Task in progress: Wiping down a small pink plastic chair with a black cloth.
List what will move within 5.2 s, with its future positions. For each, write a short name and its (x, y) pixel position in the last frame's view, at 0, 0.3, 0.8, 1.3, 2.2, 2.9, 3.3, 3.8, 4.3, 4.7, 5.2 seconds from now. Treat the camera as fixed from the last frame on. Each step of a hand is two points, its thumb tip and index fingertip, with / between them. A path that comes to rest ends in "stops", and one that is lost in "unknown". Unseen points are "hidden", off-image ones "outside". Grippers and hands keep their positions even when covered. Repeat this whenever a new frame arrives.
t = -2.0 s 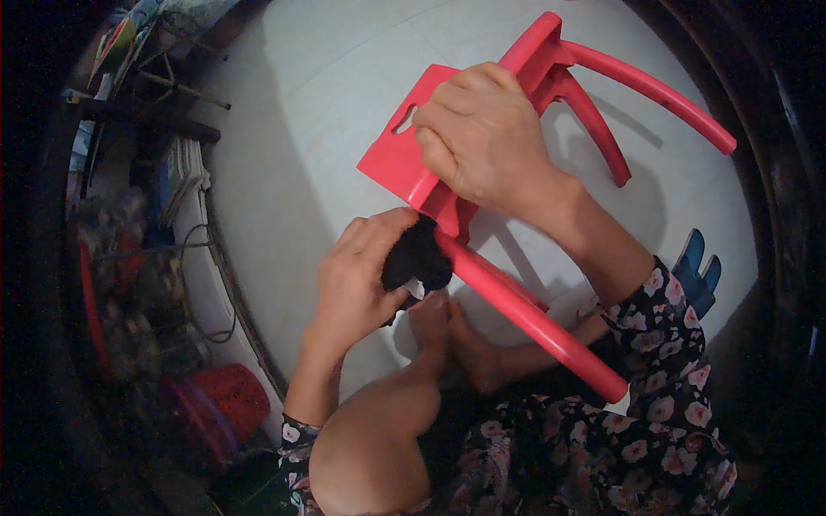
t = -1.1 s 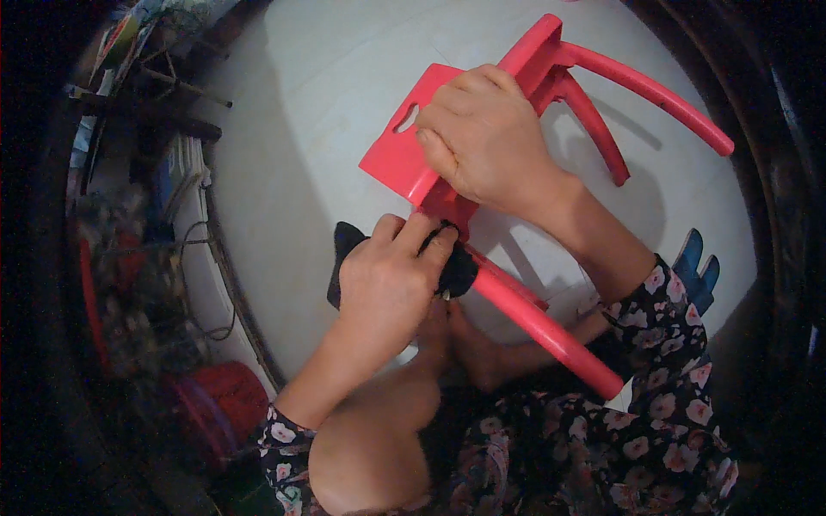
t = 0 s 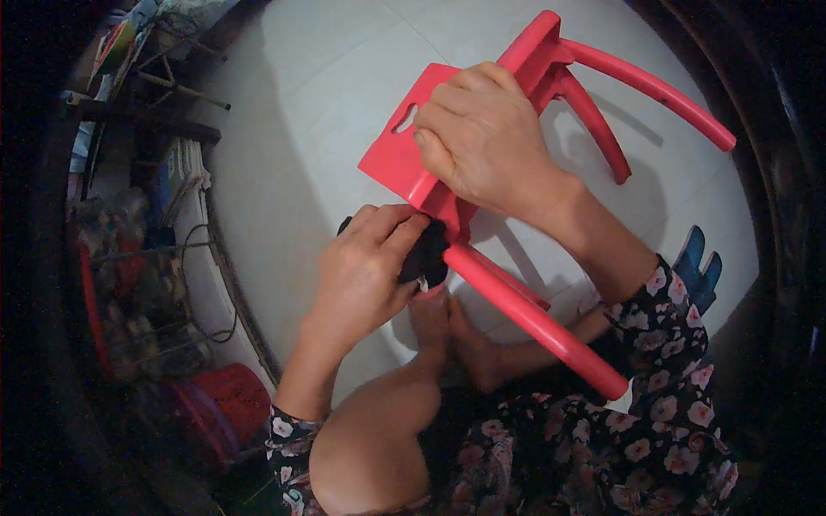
black cloth: (410, 253) (411, 263) (400, 254) (405, 252) (416, 256) (418, 259) (417, 251) (390, 239) (409, 246) (420, 242) (430, 245)
left hand: (407, 273)/(424, 219) (437, 280)/(455, 233) (386, 269)/(399, 229) (420, 275)/(450, 243) (419, 267)/(431, 229) (425, 264)/(437, 230) (415, 259)/(429, 225) (373, 247)/(384, 210) (392, 255)/(407, 212) (410, 256)/(425, 217) (411, 260)/(423, 218)
right hand: (429, 130)/(435, 127) (426, 131)/(439, 128) (424, 136)/(432, 126) (416, 135)/(425, 126) (418, 142)/(430, 134) (425, 142)/(436, 131) (414, 139)/(435, 134) (418, 136)/(434, 130) (429, 130)/(438, 126) (431, 126)/(441, 122) (447, 129)/(455, 128)

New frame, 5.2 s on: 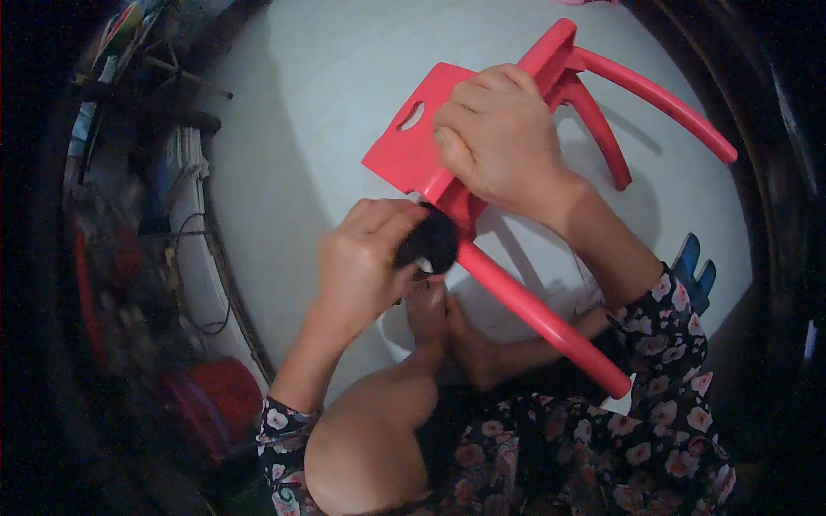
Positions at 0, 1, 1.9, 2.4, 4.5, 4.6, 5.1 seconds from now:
small pink plastic chair with backrest: (503, 157) (459, 162) (463, 169) (423, 130) (497, 86) (499, 91) (484, 105)
black cloth: (426, 243) (435, 228) (396, 204) (365, 229) (602, 147) (612, 152) (654, 86)
left hand: (407, 257)/(420, 216) (423, 234)/(427, 182) (381, 199)/(368, 171) (347, 223)/(333, 199) (422, 69)/(447, 42) (452, 134)/(434, 80) (490, 199)/(467, 139)
right hand: (448, 130)/(456, 128) (475, 109)/(474, 110) (558, 298)/(528, 221) (561, 205)/(522, 136) (629, 104)/(607, 74) (646, 98)/(611, 85) (696, 49)/(673, 23)

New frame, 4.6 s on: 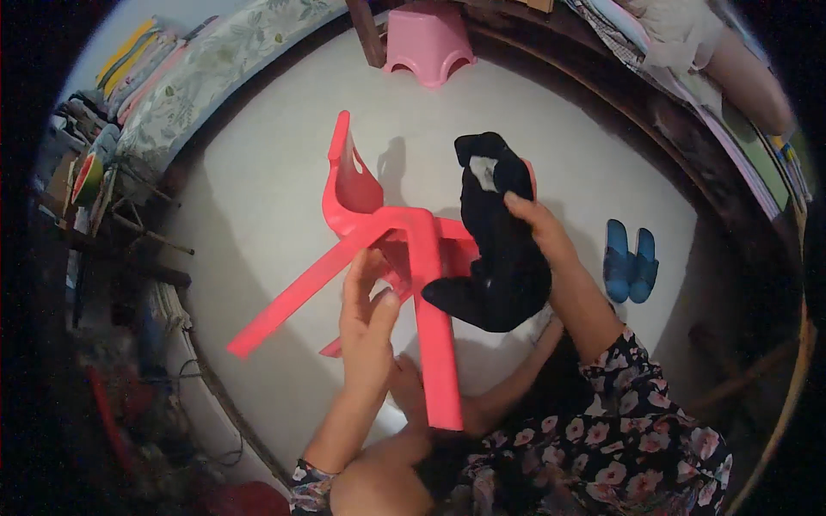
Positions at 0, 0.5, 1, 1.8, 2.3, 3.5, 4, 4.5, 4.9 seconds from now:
small pink plastic chair with backrest: (405, 243) (401, 248) (389, 249) (401, 249) (394, 263) (396, 249) (389, 261) (392, 259) (385, 263)
black cloth: (498, 243) (504, 186) (426, 203) (336, 210) (350, 196) (355, 378) (346, 208) (405, 195) (416, 208)
left hand: (384, 288)/(362, 246) (428, 314)/(399, 275) (464, 344)/(448, 306) (447, 359)/(439, 320) (360, 312)/(441, 316) (364, 348)/(419, 354) (414, 335)/(451, 336) (451, 349)/(443, 304) (461, 336)/(440, 288)
right hand: (505, 192)/(483, 189) (521, 141)/(507, 116) (421, 199)/(440, 123) (354, 236)/(333, 180) (364, 211)/(350, 155) (376, 396)/(342, 355) (382, 237)/(354, 178) (415, 222)/(416, 146) (454, 253)/(425, 166)

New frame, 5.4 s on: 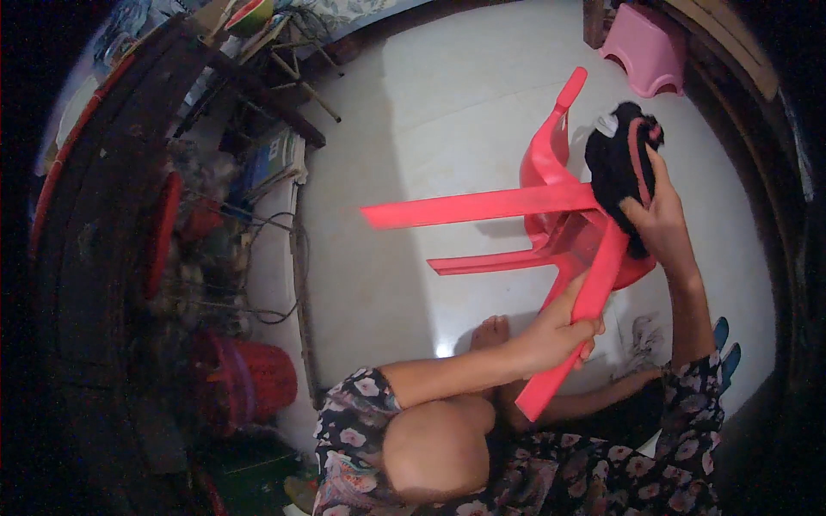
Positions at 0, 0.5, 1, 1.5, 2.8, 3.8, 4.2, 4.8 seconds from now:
small pink plastic chair with backrest: (570, 219) (583, 217) (586, 220) (601, 234) (577, 220) (575, 224) (572, 238) (565, 226)
black cloth: (622, 174) (617, 170) (615, 167) (557, 310) (594, 148) (575, 236) (606, 204) (600, 212)
left hand: (598, 323)/(599, 268) (593, 325)/(597, 275) (564, 261)/(591, 275) (568, 296)/(581, 270) (577, 343)/(586, 282) (563, 346)/(580, 303) (569, 338)/(583, 290) (548, 254)/(588, 266)
right hand: (631, 201)/(637, 144) (619, 185)/(638, 141) (613, 191)/(637, 139) (533, 372)/(574, 314) (598, 178)/(606, 126) (583, 298)/(598, 227) (606, 244)/(627, 195) (605, 256)/(628, 195)

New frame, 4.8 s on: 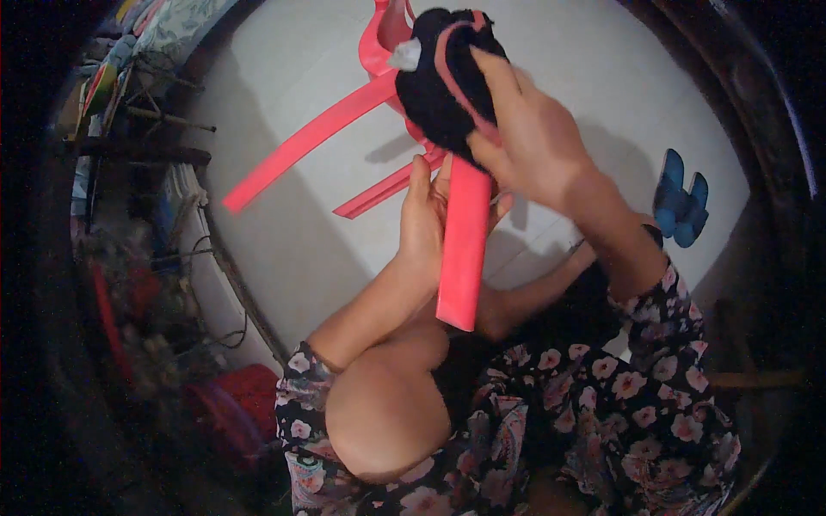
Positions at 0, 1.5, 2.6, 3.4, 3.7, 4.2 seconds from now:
small pink plastic chair with backrest: (426, 116) (448, 73) (438, 99) (439, 78) (437, 74) (437, 106)
black cloth: (452, 84) (429, 177) (451, 45) (504, 30) (462, 27) (461, 54)
left hand: (418, 153)/(475, 147) (430, 127)/(475, 109) (496, 189)/(496, 150) (505, 185)/(484, 132) (514, 195)/(504, 128) (508, 223)/(502, 166)
right hand: (481, 129)/(480, 52) (485, 251)/(454, 157) (481, 90)/(473, 15) (515, 50)/(507, 8) (499, 52)/outside (503, 90)/(485, 24)

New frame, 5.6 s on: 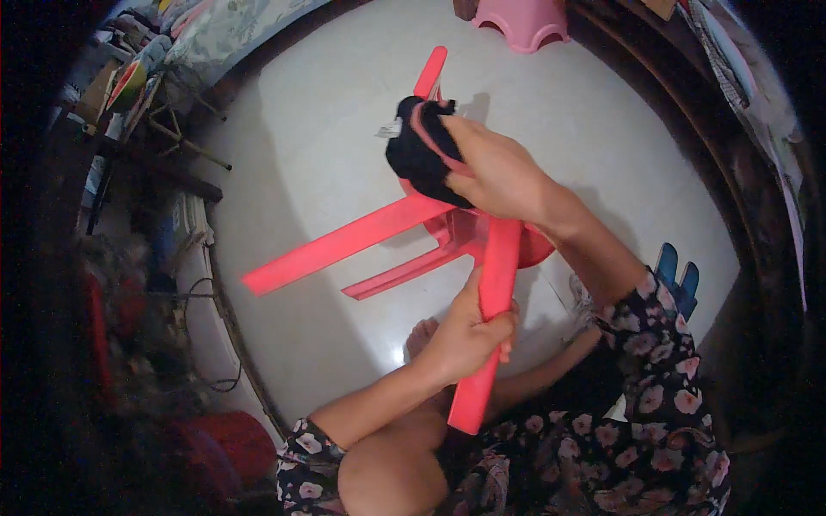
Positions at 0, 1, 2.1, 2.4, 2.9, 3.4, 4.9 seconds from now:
black cloth: (429, 152) (540, 181) (499, 170) (472, 193) (508, 191) (491, 204) (521, 225)
left hand: (512, 321)/(508, 262) (502, 322)/(501, 272) (498, 325)/(499, 279) (496, 342)/(504, 300) (500, 320)/(499, 266) (503, 326)/(499, 273) (499, 309)/(499, 274)
right hand: (455, 172)/(440, 118) (557, 218)/(564, 168) (489, 235)/(478, 197) (491, 259)/(475, 227) (516, 196)/(512, 191) (498, 219)/(489, 133) (516, 226)/(497, 193)

